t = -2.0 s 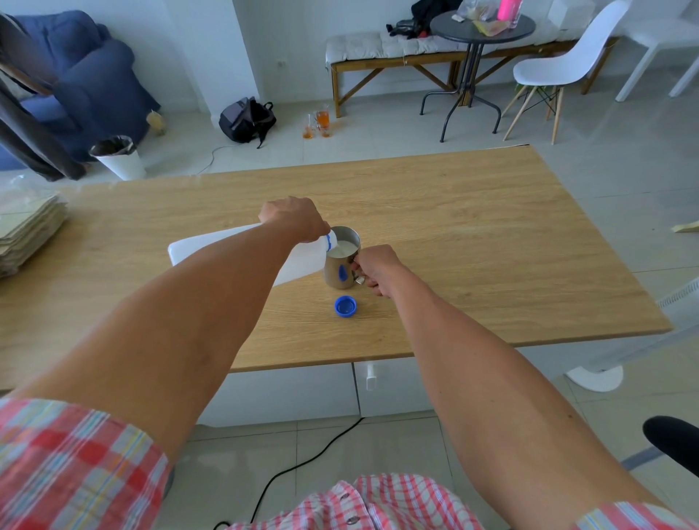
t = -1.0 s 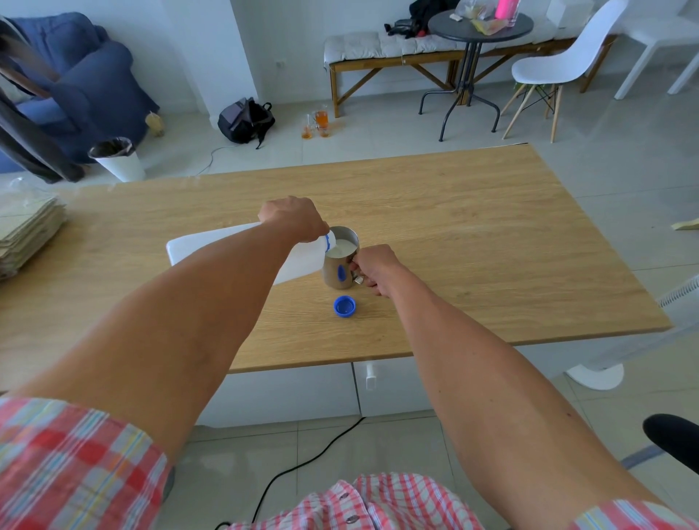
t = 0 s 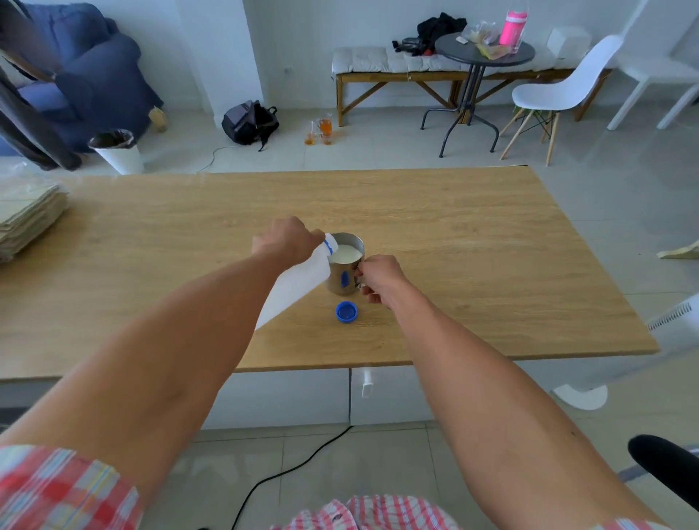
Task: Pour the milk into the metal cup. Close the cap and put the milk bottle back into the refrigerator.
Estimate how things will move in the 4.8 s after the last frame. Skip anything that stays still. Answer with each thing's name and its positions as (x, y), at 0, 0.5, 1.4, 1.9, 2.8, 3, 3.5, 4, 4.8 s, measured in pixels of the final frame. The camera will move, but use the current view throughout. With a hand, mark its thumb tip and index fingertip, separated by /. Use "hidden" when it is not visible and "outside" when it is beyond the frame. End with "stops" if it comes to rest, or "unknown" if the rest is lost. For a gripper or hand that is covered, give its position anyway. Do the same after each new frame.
white plastic milk bottle: (278, 286) (261, 270) (274, 273) (274, 273) (275, 275) (274, 274) (278, 274) (265, 274) (221, 285)
blue bottle cap: (346, 313) (346, 313) (318, 227) (266, 209) (264, 216) (263, 217) (252, 215) (261, 209) (201, 211)
left hand: (315, 232)/(299, 248) (249, 204)/(232, 229) (235, 242)/(241, 270) (236, 245)/(244, 267) (236, 245)/(243, 271) (235, 245)/(242, 267) (234, 244)/(246, 271) (230, 237)/(228, 262) (160, 253)/(163, 288)
right hand: (369, 273)/(356, 276) (351, 301)/(363, 299) (304, 244)/(314, 231) (258, 234)/(248, 199) (248, 231)/(251, 210) (253, 231)/(266, 216) (238, 217)/(261, 213) (306, 240)/(304, 264) (252, 269)/(237, 292)

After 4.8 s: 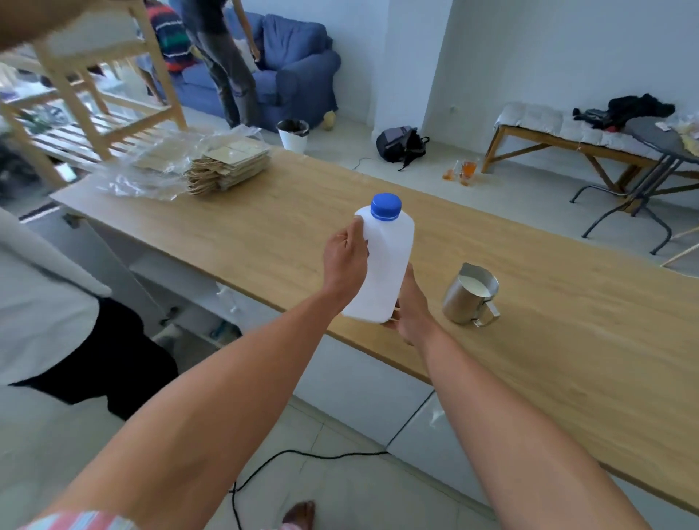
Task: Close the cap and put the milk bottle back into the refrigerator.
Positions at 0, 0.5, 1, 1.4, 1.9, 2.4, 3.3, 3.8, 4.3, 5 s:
white plastic milk bottle: (379, 266) (254, 322) outside hidden hidden hidden hidden hidden hidden hidden
blue bottle cap: (386, 204) (227, 252) outside hidden hidden hidden hidden hidden hidden hidden
left hand: (357, 224)/(352, 249) (204, 286)/(221, 325) outside unknown
right hand: (401, 264)/(379, 277) (277, 303)/(265, 327) outside unknown

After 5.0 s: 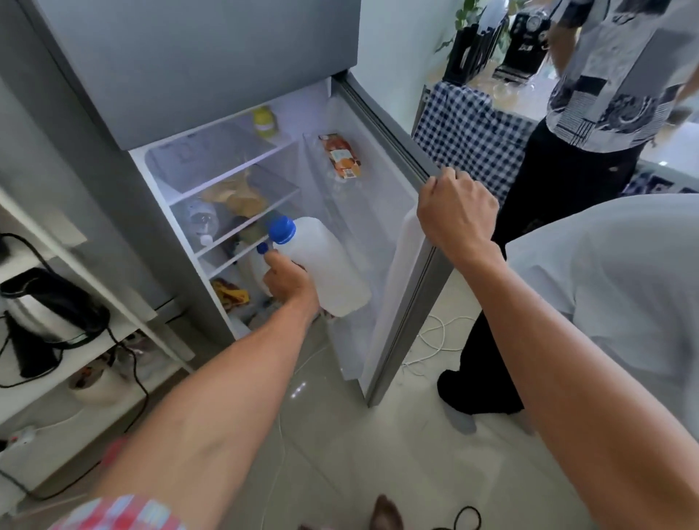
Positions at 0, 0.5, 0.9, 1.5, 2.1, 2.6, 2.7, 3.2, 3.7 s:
white plastic milk bottle: (322, 266) (347, 274) (371, 275) (354, 284) hidden hidden hidden hidden hidden
blue bottle cap: (282, 229) (318, 248) (366, 243) (361, 245) hidden hidden hidden hidden hidden
gray lower refrigerator door: (388, 246) (389, 223) (392, 218) (383, 241) (306, 258) (310, 230) (313, 224) (318, 216) (306, 211)
left hand: (276, 251)/(300, 255) (309, 265)/(327, 268) (345, 262)/(358, 274) (320, 244)/(331, 251) (231, 221)/(245, 234) (156, 189)/(144, 183) (174, 185)/(137, 171) (218, 189)/(171, 168) (201, 180)/(159, 159)
right hand: (439, 177)/(444, 193) (435, 179)/(445, 198) (438, 178)/(446, 196) (415, 183)/(422, 203) (309, 179)/(305, 205) (267, 184)/(256, 157) (261, 185)/(249, 154) (241, 187)/(226, 143) (235, 182)/(216, 137)

